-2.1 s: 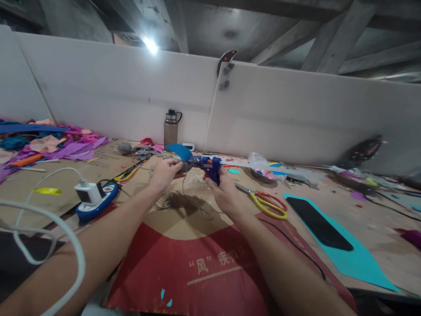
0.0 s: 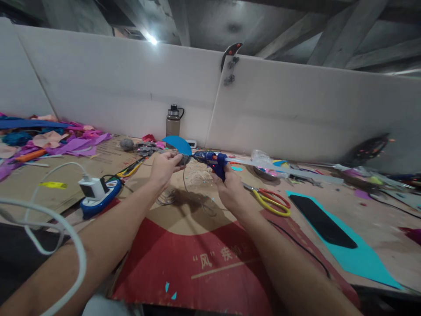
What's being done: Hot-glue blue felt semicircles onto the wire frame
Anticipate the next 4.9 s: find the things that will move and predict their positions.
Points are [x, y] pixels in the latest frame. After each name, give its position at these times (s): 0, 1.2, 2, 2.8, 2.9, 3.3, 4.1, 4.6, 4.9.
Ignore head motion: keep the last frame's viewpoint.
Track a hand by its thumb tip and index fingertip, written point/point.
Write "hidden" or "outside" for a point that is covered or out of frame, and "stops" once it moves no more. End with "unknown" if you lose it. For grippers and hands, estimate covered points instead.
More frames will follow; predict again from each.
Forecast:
blue hot glue gun: [216, 161] [216, 176] hidden hidden hidden [228, 185] stops
blue felt semicircle on gray base: [178, 147] [190, 152] [189, 152] [189, 153] [188, 153] [189, 159] [190, 156] [194, 157] [198, 155]
length of twine: [191, 194] [191, 194] [201, 190] [201, 191] [202, 191] [204, 198] stops
left hand: [184, 154]/[182, 157] [189, 161]/[189, 159] [192, 159]/[190, 161] [192, 162]/[191, 162] [192, 162]/[191, 162] [188, 166]/[188, 165] [190, 164]/[189, 163] [194, 164]/[192, 164] [196, 167]/[194, 166]
right hand: [214, 173]/[213, 163] [218, 172]/[221, 174] [202, 162]/[203, 164] [203, 162]/[202, 165] [203, 162]/[203, 166] [199, 167]/[201, 171] [200, 165]/[206, 172] [203, 165]/[208, 171] [208, 164]/[209, 169]

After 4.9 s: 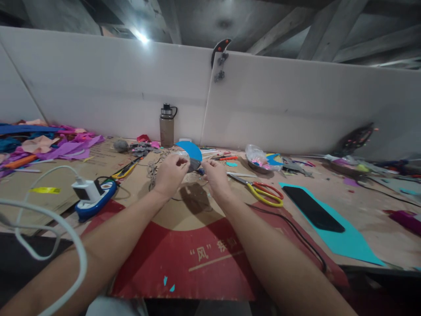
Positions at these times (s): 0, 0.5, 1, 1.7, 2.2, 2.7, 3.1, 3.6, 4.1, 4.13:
blue hot glue gun: [202, 173] [202, 173] [202, 173] [202, 173] [202, 173] [202, 173] [202, 173] [212, 173] [216, 161] [217, 159]
blue felt semicircle on gray base: [192, 153] [191, 159] [200, 156] [199, 156] [198, 156] [198, 156] [168, 137] [174, 138] stops
length of twine: [199, 193] [198, 192] [198, 193] [197, 194] [201, 194] [199, 194] [166, 193] [168, 200] stops
left hand: [190, 164]/[188, 164] [196, 169]/[195, 165] [194, 165]/[194, 164] [189, 161]/[187, 162] [189, 160]/[188, 161] [188, 158]/[186, 161] [158, 146]/[158, 144] [162, 146]/[162, 145] [163, 147]/[163, 148] [164, 147]/[163, 148]
right hand: [202, 161]/[203, 166] [196, 161]/[193, 165] [195, 162]/[191, 163] [196, 161]/[194, 164] [199, 160]/[198, 163] [197, 161]/[196, 164] [175, 187]/[171, 192] [211, 176]/[216, 177] [215, 173]/[215, 170] [214, 171]/[214, 168]

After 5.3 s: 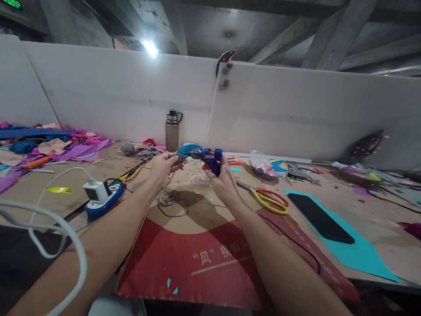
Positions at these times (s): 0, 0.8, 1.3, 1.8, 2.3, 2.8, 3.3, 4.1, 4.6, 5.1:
blue hot glue gun: [212, 157] [210, 158] [210, 158] [211, 157] [213, 158] [214, 173] [203, 178] stops
blue felt semicircle on gray base: [187, 150] [188, 153] [188, 152] [188, 150] [187, 149] [184, 146] [195, 157] [201, 155] stops
length of twine: [172, 204] [172, 204] [172, 204] [172, 204] [172, 204] [172, 204] [177, 203] [184, 203] stops
left hand: [179, 156]/[180, 156] [185, 158]/[184, 159] [183, 156]/[183, 158] [181, 155]/[181, 157] [178, 154]/[179, 155] [175, 152]/[175, 152] [187, 162]/[190, 159] [190, 158]/[190, 161] [191, 159]/[190, 160] [191, 160]/[193, 159]
right hand: [207, 169]/[209, 159] [206, 171]/[207, 160] [207, 170]/[208, 160] [209, 170]/[210, 160] [210, 170]/[211, 159] [211, 181]/[217, 183] unknown

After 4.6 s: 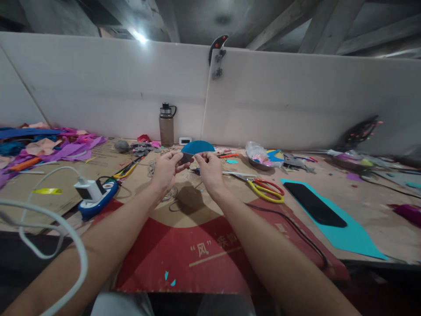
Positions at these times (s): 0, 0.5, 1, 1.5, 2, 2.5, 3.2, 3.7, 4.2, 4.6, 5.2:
blue hot glue gun: [198, 171] [198, 171] [198, 171] [198, 171] [198, 171] [198, 171] [198, 171] [198, 171] [209, 173] [218, 151] [208, 153]
blue felt semicircle on gray base: [196, 148] [197, 148] [201, 151] [202, 153] [196, 155] [188, 155] [180, 151] [167, 145] [170, 142] [171, 144] [172, 145]
length of twine: [179, 198] [180, 198] [178, 199] [176, 200] [178, 200] [179, 200] [175, 192] [177, 186] [176, 192] stops
left hand: [184, 153]/[184, 154] [184, 155]/[187, 154] [190, 159]/[192, 158] [190, 160]/[187, 160] [197, 167]/[195, 165] [192, 168]/[191, 166] [185, 160]/[184, 160] [174, 151]/[171, 153] [178, 151]/[176, 153] [179, 152]/[177, 154] [180, 154]/[179, 157]
right hand: [197, 154]/[196, 158] [197, 153]/[197, 159] [199, 157]/[198, 163] [197, 159]/[198, 163] [196, 161]/[194, 164] [196, 165]/[194, 165] [199, 164]/[198, 167] [187, 181]/[183, 186] [210, 182]/[213, 179] [214, 164]/[213, 159] [201, 164]/[203, 159]

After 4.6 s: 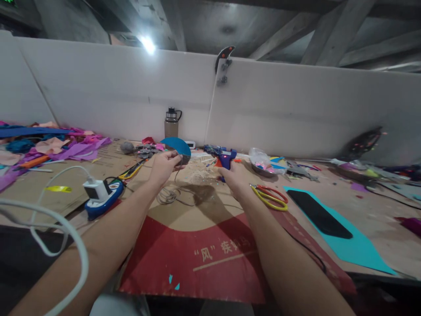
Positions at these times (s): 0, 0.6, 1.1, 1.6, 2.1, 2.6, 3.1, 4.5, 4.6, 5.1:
blue hot glue gun: [224, 155] [214, 158] [211, 159] [213, 159] [212, 159] [213, 158] [213, 158] [221, 179] stops
blue felt semicircle on gray base: [178, 147] [179, 148] [179, 148] [179, 147] [179, 147] [176, 146] [176, 145] [186, 150] [184, 148] [188, 151]
length of twine: [182, 195] [182, 195] [182, 195] [182, 195] [182, 195] [182, 195] [182, 195] [189, 193] [191, 191] [194, 190]
left hand: [185, 156]/[183, 158] [186, 158]/[184, 160] [187, 158]/[186, 161] [186, 157]/[184, 159] [186, 157]/[185, 159] [183, 155]/[182, 158] [183, 154]/[182, 157] [186, 159]/[187, 160] [189, 158]/[188, 160] [193, 159]/[190, 160]
right hand: [218, 169]/[218, 163] [206, 168]/[208, 163] [205, 170]/[206, 164] [206, 170]/[208, 165] [206, 170]/[207, 165] [207, 170]/[208, 163] [208, 169]/[210, 162] [189, 163]/[194, 162] [193, 162]/[196, 163] [203, 160]/[204, 162]

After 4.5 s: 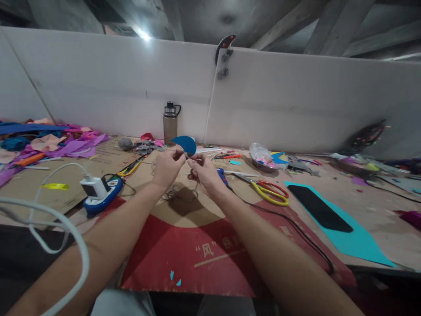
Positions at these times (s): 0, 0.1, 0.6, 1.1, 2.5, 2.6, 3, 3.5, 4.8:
blue felt semicircle on gray base: [185, 146] [184, 144] [187, 147] [188, 148] [193, 150] [194, 152] [197, 153] [204, 150] [185, 143]
length of twine: [189, 190] [191, 187] [193, 186] [194, 187] [193, 189] [192, 189] [193, 191] [193, 190] [180, 185]
left hand: [186, 155]/[187, 156] [188, 153]/[187, 156] [193, 155]/[189, 156] [192, 156]/[187, 155] [194, 158]/[193, 159] [196, 160]/[193, 160] [198, 164]/[198, 160] [199, 164]/[200, 160] [175, 149]/[173, 149]
right hand: [188, 159]/[193, 158] [193, 158]/[195, 158] [203, 155]/[204, 158] [203, 155]/[200, 157] [203, 157]/[205, 162] [204, 158]/[205, 163] [203, 159]/[201, 163] [199, 160]/[195, 161] [192, 175]/[193, 184]

